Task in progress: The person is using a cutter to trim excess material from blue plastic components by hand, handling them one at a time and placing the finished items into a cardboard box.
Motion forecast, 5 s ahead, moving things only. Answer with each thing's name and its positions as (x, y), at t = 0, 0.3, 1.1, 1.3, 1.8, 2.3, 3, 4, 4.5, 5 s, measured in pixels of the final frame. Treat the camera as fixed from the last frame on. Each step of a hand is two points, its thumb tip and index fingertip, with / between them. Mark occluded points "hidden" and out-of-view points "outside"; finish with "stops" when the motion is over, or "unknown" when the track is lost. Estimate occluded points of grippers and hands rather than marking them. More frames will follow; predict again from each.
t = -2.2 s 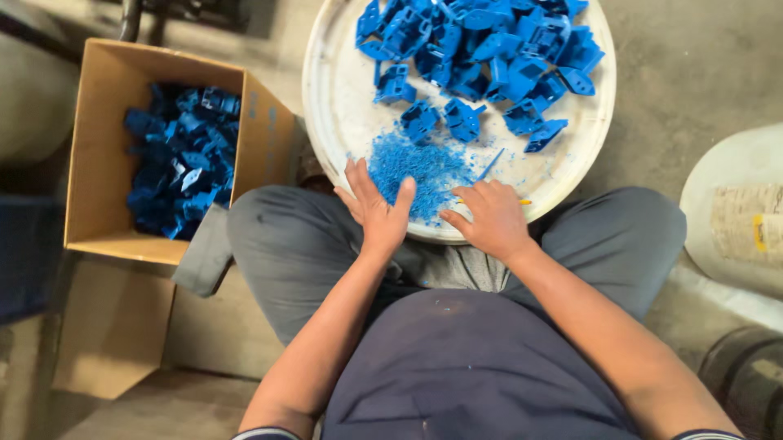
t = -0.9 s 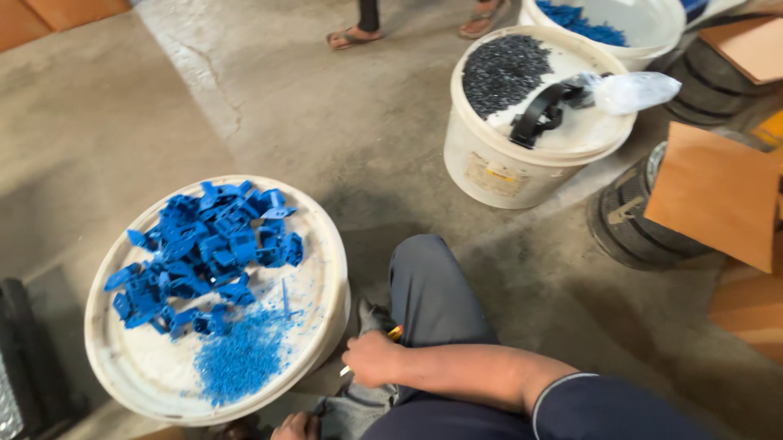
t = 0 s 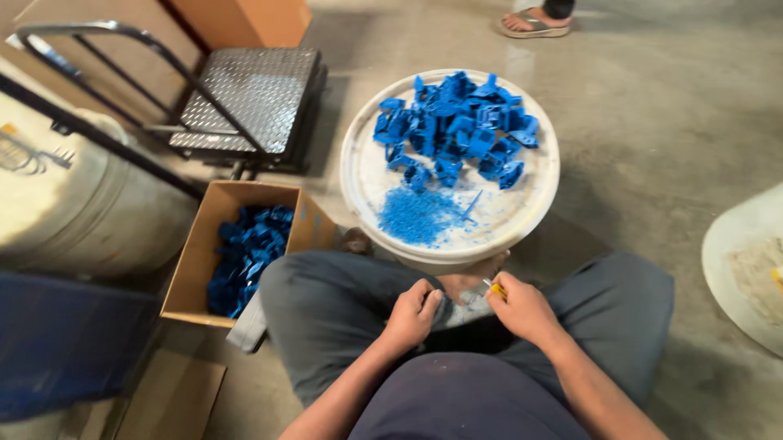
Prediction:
yellow-handled cutter: (497, 288) (497, 276) (459, 268) (464, 268) (478, 283) (471, 275) (495, 301) (443, 222) (454, 224) (457, 226)
blue plastic component: (417, 177) (417, 177) (417, 177) (417, 177) (417, 177) (417, 177) (417, 177) (413, 231) (417, 200) (417, 209)
grey cloth: (465, 310) (466, 303) (348, 340) (296, 352) (308, 366) (386, 351) stops
white lidded bucket: (449, 165) (449, 165) (449, 165) (449, 165) (449, 165) (431, 190) (435, 199) (438, 219) stops
left hand: (437, 291)/(431, 297) (441, 286)/(434, 290) (277, 305)/(267, 306) (176, 353)/(170, 360) (159, 393)/(141, 401) (429, 294)/(410, 257) (446, 322)/(445, 290) (424, 259)/(407, 239) (440, 247)/(428, 219) (444, 252)/(433, 227)
right hand: (487, 290)/(495, 289) (488, 278)/(494, 272) (446, 277)/(445, 268) (448, 277)/(452, 271) (464, 291)/(466, 284) (463, 285)/(466, 267) (494, 309)/(488, 296) (443, 225)/(438, 222) (437, 234)/(440, 219) (446, 231)/(447, 228)

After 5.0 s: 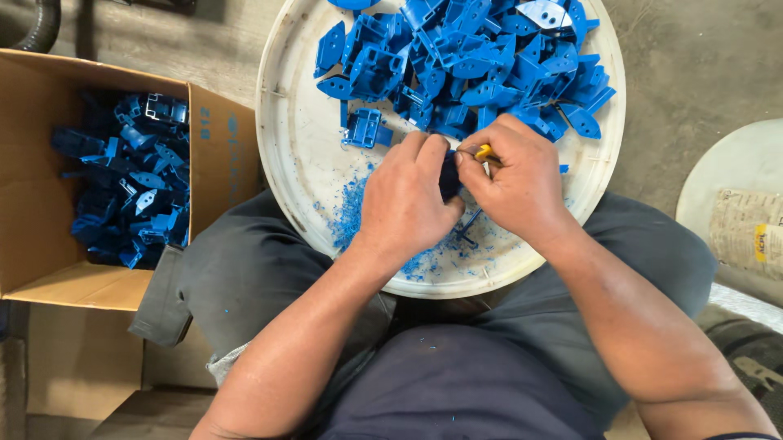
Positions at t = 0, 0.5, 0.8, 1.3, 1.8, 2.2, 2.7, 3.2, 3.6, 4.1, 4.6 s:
yellow-handled cutter: (485, 152) (502, 168) (504, 170) (454, 169) (463, 177) (462, 177) (461, 181) (456, 186) (459, 183) (455, 185) (459, 191)
blue plastic component: (448, 174) hidden (373, 401) hidden hidden (446, 397) (439, 393) (453, 396) (435, 378) (427, 387) (433, 380)
left hand: (455, 194)/(443, 149) (444, 153)/(401, 102) (405, 105)/(414, 109) (428, 107)/(432, 105) (442, 119)/(440, 111) (442, 120)/(440, 109) (444, 122)/(443, 111) (443, 120)/(443, 111) (449, 123)/(447, 112) (449, 121)/(448, 114) (447, 119)/(445, 106)
right hand: (462, 157)/(466, 151) (476, 178)/(486, 171) (480, 177)/(474, 153) (449, 191)/(449, 170) (417, 228)/(460, 177) (416, 227)/(460, 180) (415, 227)/(457, 181) (414, 219)/(462, 194) (416, 221)/(459, 181) (417, 215)/(463, 191) (416, 218)/(463, 196)

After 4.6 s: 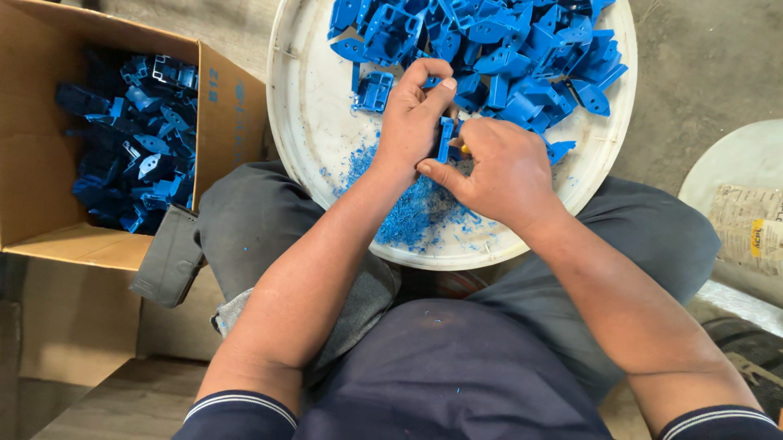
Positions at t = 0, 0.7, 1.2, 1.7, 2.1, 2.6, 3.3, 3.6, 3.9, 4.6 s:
yellow-handled cutter: (464, 148) (458, 162) (498, 124) (491, 120) (489, 123) (490, 121) (474, 136) (479, 142) (484, 146) (482, 133)
blue plastic component: (444, 138) (441, 138) (448, 126) (451, 127) (453, 129) (453, 128) (454, 133) (455, 132) (455, 120) (462, 123)
left hand: (455, 83)/(453, 72) (449, 82)/(449, 74) (433, 77)/(450, 102) (437, 88)/(450, 100) (441, 89)/(456, 103) (442, 88)/(458, 104) (446, 84)/(450, 112) (452, 86)/(444, 124) (444, 78)/(446, 103) (450, 117)/(445, 115)
right hand: (421, 173)/(467, 153) (419, 171)/(469, 168) (466, 126)/(483, 133) (438, 173)/(484, 126) (435, 174)/(484, 123) (435, 177)/(485, 124) (428, 180)/(484, 149) (443, 156)/(482, 157) (447, 159)/(481, 160) (443, 145)/(486, 147)

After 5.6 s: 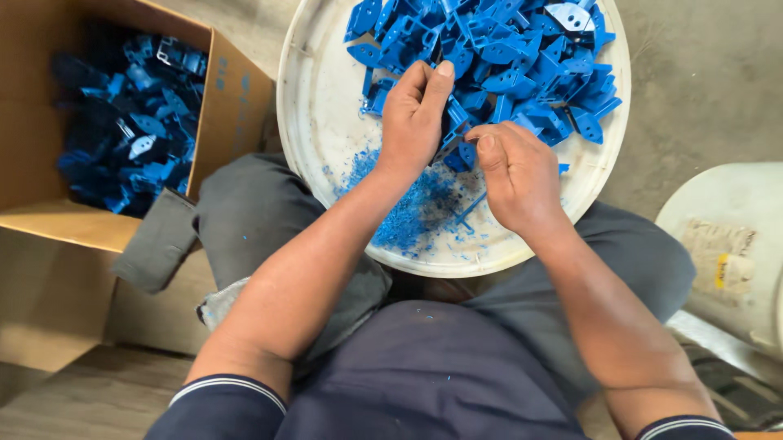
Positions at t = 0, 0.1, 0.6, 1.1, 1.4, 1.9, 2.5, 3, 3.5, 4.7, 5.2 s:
yellow-handled cutter: (472, 137) (471, 138) (469, 138) (470, 138) (473, 138) (501, 121) (486, 114) (485, 130) (483, 132) (466, 146) (469, 145)
left hand: (447, 68)/(434, 102) (450, 69)/(433, 103) (454, 71)/(435, 105) (456, 70)/(438, 106) (457, 73)/(440, 106) (453, 67)/(453, 91) (456, 70)/(451, 96) (467, 86)/(455, 110) (465, 84)/(454, 110) (461, 79)/(451, 105) (462, 77)/(450, 107)
right hand: (481, 137)/(471, 140) (475, 138)/(469, 136) (469, 137)/(468, 133) (467, 140)/(469, 135) (463, 142)/(470, 125) (491, 123)/(488, 103) (492, 124)/(481, 109) (438, 176)/(480, 131) (431, 183)/(478, 133) (427, 172)/(473, 154) (426, 171)/(473, 151)

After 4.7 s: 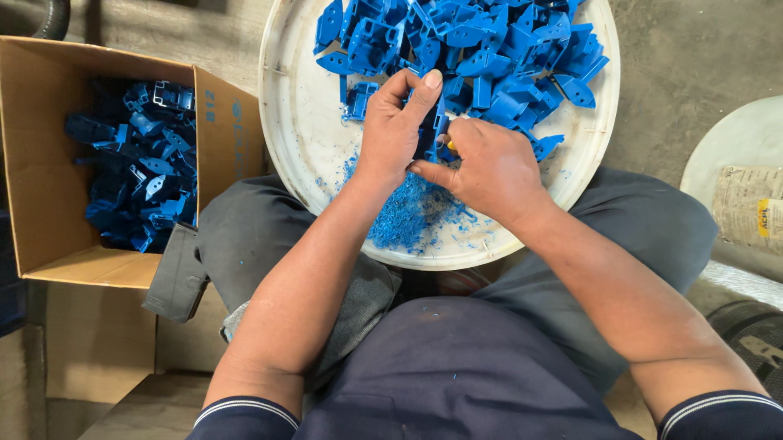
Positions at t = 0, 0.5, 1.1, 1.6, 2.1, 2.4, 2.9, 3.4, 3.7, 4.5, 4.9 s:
yellow-handled cutter: (451, 144) (453, 142) (455, 143) (453, 154) (462, 124) (459, 128) (454, 133) (451, 166) (470, 129) (459, 147) (458, 113)
blue plastic component: (433, 127) (434, 133) (434, 131) (435, 127) (437, 121) (437, 121) (437, 126) (432, 117) (436, 109) (440, 109) (441, 134)
left hand: (433, 78)/(429, 105) (435, 76)/(429, 107) (435, 77)/(431, 106) (427, 72)/(425, 100) (423, 69)/(417, 94) (424, 69)/(416, 96) (431, 71)/(419, 96) (421, 66)/(413, 90) (418, 69)/(415, 84) (423, 73)/(418, 89) (431, 78)/(427, 102)
right hand: (416, 176)/(460, 151) (413, 175)/(460, 148) (415, 174)/(462, 150) (415, 171)/(465, 161) (421, 153)/(454, 125) (422, 154)/(458, 127) (418, 161)/(457, 134) (420, 177)/(458, 174) (430, 146)/(470, 144) (434, 147)/(463, 154) (466, 101)/(479, 105)

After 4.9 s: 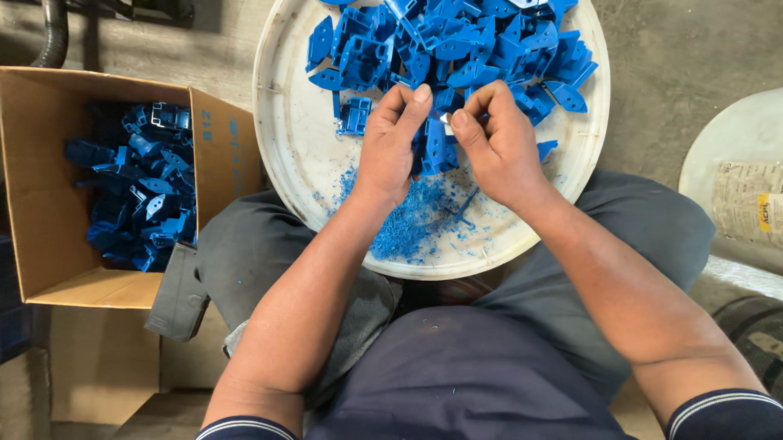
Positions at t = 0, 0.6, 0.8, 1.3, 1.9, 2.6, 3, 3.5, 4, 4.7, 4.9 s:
yellow-handled cutter: (450, 125) (443, 164) (462, 153) (473, 138) (459, 152) (471, 151) (476, 135) (463, 141) stops
blue plastic component: (434, 145) (432, 135) (429, 136) (430, 126) (435, 135) (424, 127) (438, 137) (437, 153) stops
left hand: (422, 92)/(420, 115) (417, 87)/(415, 111) (414, 84)/(411, 108) (394, 80)/(415, 92) (400, 88)/(420, 92) (397, 86)/(406, 101) (426, 99)/(412, 104) (430, 104)/(421, 106) (431, 112)/(422, 116) stops
right hand: (457, 114)/(470, 116) (440, 161)/(454, 160) (432, 177)/(454, 147) (433, 170)/(460, 136) (426, 173)/(461, 153) (431, 166)/(456, 161) (451, 143)/(459, 143) (426, 193)/(454, 146) (419, 202)/(466, 155) stops

